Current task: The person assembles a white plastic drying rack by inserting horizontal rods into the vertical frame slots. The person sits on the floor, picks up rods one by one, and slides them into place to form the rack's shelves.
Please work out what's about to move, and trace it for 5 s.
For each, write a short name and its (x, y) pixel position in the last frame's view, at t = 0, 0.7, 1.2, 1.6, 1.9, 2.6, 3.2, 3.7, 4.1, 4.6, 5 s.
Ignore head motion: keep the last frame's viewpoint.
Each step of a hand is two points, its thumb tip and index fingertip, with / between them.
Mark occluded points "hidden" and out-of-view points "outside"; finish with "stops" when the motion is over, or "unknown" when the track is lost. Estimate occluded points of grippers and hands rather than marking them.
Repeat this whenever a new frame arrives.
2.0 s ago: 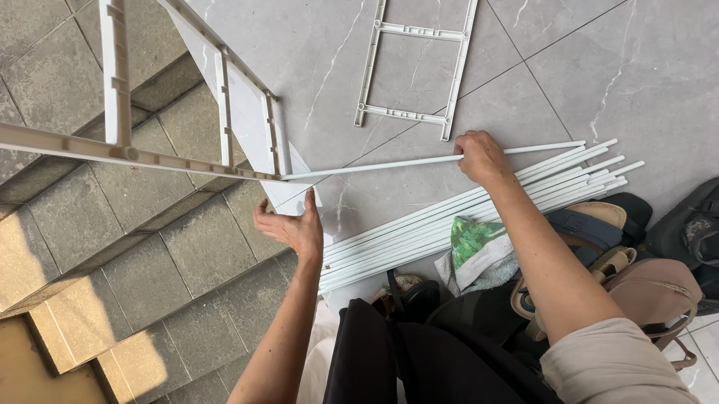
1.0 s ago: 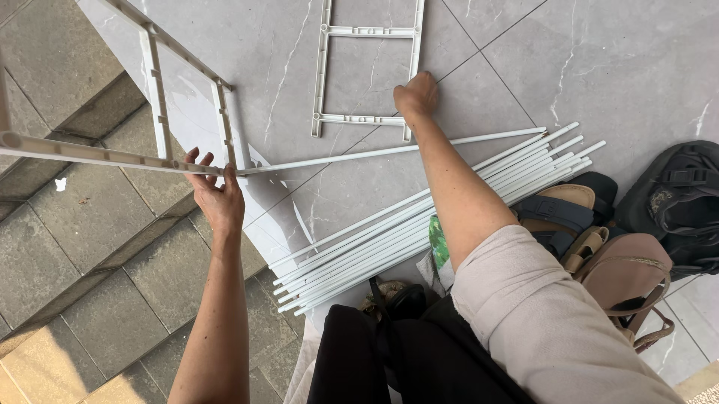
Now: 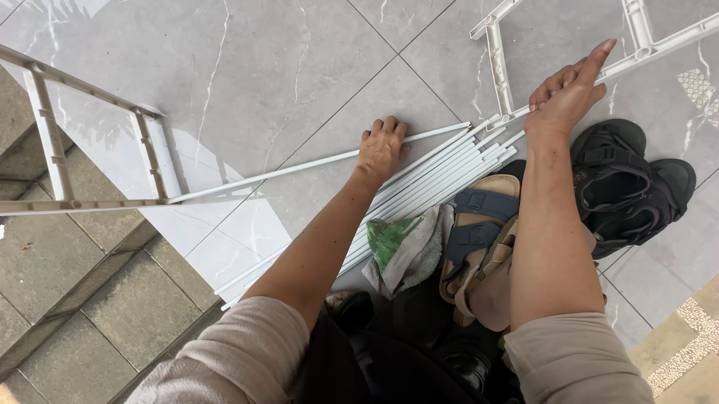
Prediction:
white plastic ladder-shaped side frame: (47, 135) (47, 135) (47, 135) (47, 135) (47, 135) (47, 135) (47, 135) (47, 135) (47, 135) (47, 135) outside
white plastic ladder-shaped side frame: (607, 28) (578, 28) (560, 29) (557, 34) (542, 36) (544, 39) (532, 27) (525, 27) (521, 23) (497, 0) outside
white rod: (324, 160) (337, 153) (334, 155) (332, 154) (328, 155) (322, 154) (318, 155) (319, 159) (323, 153) (334, 144) (334, 144)
left hand: (397, 143)/(403, 127) (420, 132)/(429, 116) (422, 130)/(428, 121) (419, 131)/(426, 121) (424, 131)/(425, 125) (423, 128)/(422, 125) (424, 126)/(424, 127) (426, 126)/(426, 128) (426, 125)/(425, 125) (183, 207)/(144, 227) (159, 194)/(159, 196)
right hand: (612, 44)/(580, 81) (573, 33)/(549, 67) (549, 41)/(535, 71) (540, 48)/(529, 78) (525, 51)/(518, 80) (493, 85)/(486, 74) (493, 81)/(485, 75) (489, 74)/(485, 73) (489, 74)/(484, 72) (489, 75)/(503, 63) (487, 78)/(487, 77)

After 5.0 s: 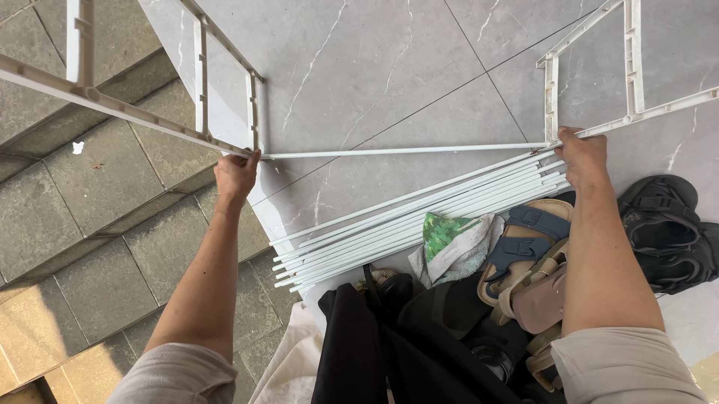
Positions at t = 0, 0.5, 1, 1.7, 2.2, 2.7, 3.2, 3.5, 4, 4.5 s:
white plastic ladder-shaped side frame: (146, 67) (158, 65) (115, 82) (76, 142) (76, 142) (76, 142) (106, 72) (113, 44) (161, 42) (148, 56)
white plastic ladder-shaped side frame: (634, 62) (630, 60) (647, 61) outside stops
white rod: hidden hidden hidden (410, 205) (363, 227) (348, 250) (419, 249) (419, 297) (524, 334) (496, 251)
left hand: (257, 154)/(254, 156) (255, 150)/(253, 150) (263, 166)/(240, 151) (314, 233)/(313, 221) (289, 245)/(275, 237) (273, 259)/(249, 243) (219, 188)/(129, 158) (209, 154)/(162, 124) (234, 162)/(228, 150) (230, 174)/(222, 161)
right hand: (558, 132)/(557, 132) (563, 127)/(561, 127) (558, 139)/(586, 134) (418, 228)/(419, 222) (377, 244)/(378, 223) (328, 245)/(322, 232) (418, 258)/(422, 242) (419, 304)/(420, 286) (507, 353)/(519, 312) (405, 212)/(391, 187)

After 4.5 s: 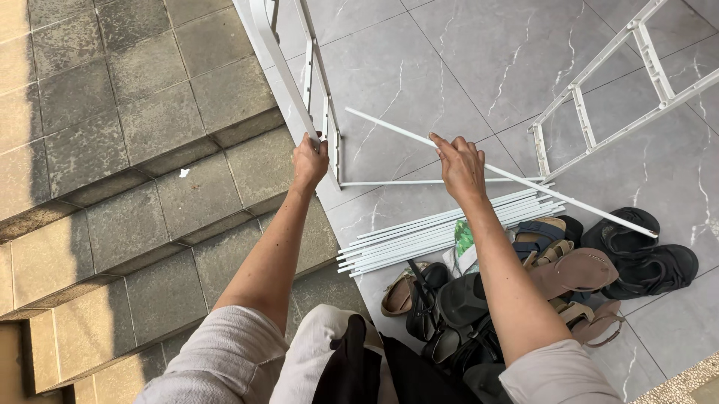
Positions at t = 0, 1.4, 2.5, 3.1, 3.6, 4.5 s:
white plastic ladder-shaped side frame: (303, 70) (223, 101) (259, 117) (257, 117) (244, 117) (288, 135)
white plastic ladder-shaped side frame: (640, 73) (640, 73) (640, 73) (640, 73) (640, 73) (547, 81)
white rod: (494, 169) (438, 121) (431, 125) (430, 131) (423, 129) (420, 116)
left hand: (324, 144)/(318, 139) (320, 139)/(310, 134) (322, 142)/(321, 137) (322, 143)/(322, 137) (321, 146)/(319, 141) (475, 116)/(480, 105)
right hand: (439, 152)/(431, 136) (379, 129)/(389, 132) (377, 135)/(382, 140) (375, 138)/(381, 144) (374, 136)/(379, 142) (518, 115)/(521, 124)

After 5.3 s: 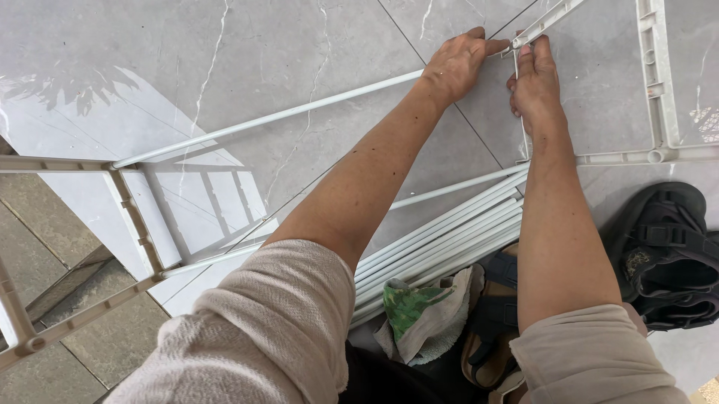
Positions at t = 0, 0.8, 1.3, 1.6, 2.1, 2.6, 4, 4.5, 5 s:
white plastic ladder-shaped side frame: (652, 76) (639, 88) (636, 93) (635, 94) (632, 97) (632, 96) (620, 97) (634, 92) (629, 90)
white rod: (320, 103) (310, 103) (307, 102) (309, 103) (307, 103) (305, 101) (293, 105) (299, 99) (300, 106)
left hand: (475, 52)/(504, 39) (467, 56)/(495, 42) (470, 54)/(494, 45) (470, 56)/(495, 44) (477, 60)/(492, 48) (480, 58)/(492, 47) (479, 69)/(487, 60) (480, 47)/(485, 37) (476, 54)/(484, 46)
right hand: (527, 45)/(515, 38) (515, 48)/(504, 44) (512, 51)/(500, 46) (513, 51)/(503, 43) (512, 53)/(502, 44) (512, 51)/(499, 46) (503, 51)/(490, 56) (509, 51)/(500, 40) (507, 47)/(496, 36)

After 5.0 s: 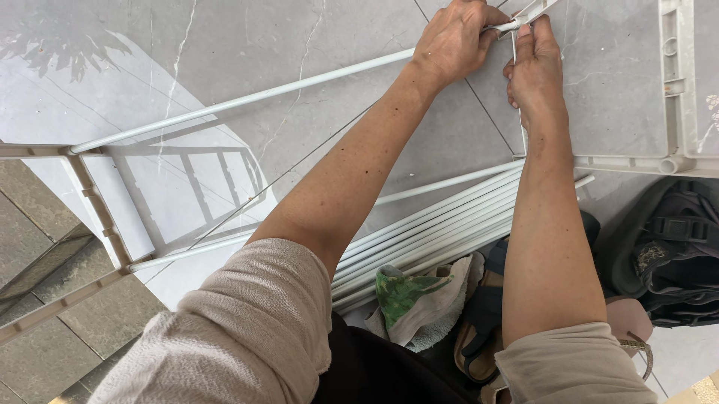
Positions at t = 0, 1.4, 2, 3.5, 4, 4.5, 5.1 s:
white plastic ladder-shaped side frame: (45, 227) (45, 227) outside outside outside outside outside
white plastic ladder-shaped side frame: (667, 81) (592, 83) (653, 92) outside outside outside outside
white rod: (298, 85) (302, 105) stops
left hand: (493, 31)/(503, 22) (157, 258)/(117, 234) (117, 184)/(95, 143) (167, 259)/(129, 232) (168, 252)/(141, 226) (188, 270)/(173, 254) (275, 297)/(267, 284)
right hand: (528, 25)/(517, 11) (560, 21)/(554, 24) (555, 57)/(547, 14) (570, 157)/(580, 142) (589, 161)/(593, 150) (517, 230)/(543, 228) (353, 269)/(351, 257)

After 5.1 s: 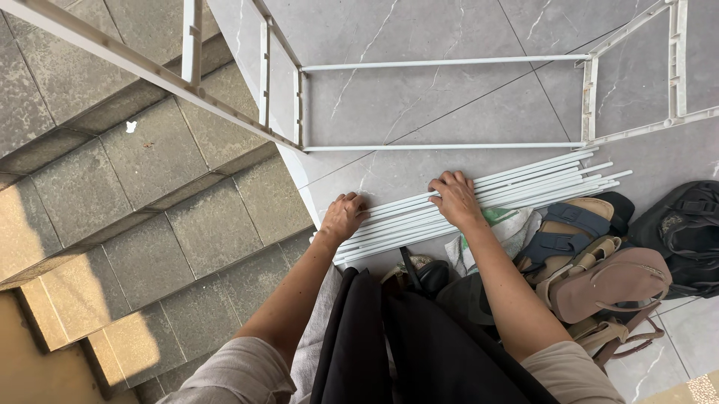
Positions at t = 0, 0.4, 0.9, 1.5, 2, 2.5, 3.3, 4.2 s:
white plastic ladder-shaped side frame: (197, 50) (197, 50) (197, 50) (176, 41) (193, 80) (197, 84) (199, 90) (204, 93)
white rod: (455, 189) (453, 188) (467, 184) (482, 111) (451, 90) (442, 103) (438, 110) (440, 115)
left hand: (364, 215)/(359, 205) (366, 214)/(365, 203) (333, 165)/(323, 170) (271, 135)/(271, 130) (286, 111)/(286, 109) (286, 112)/(289, 110) (286, 117)/(287, 116) (288, 122)/(289, 121)
right hand: (429, 200)/(429, 192) (427, 198)/(428, 193) (433, 193)/(428, 188) (414, 108)/(409, 104) (401, 90)/(387, 87) (392, 109)/(384, 105) (390, 118)/(381, 114) (388, 120)/(382, 122)

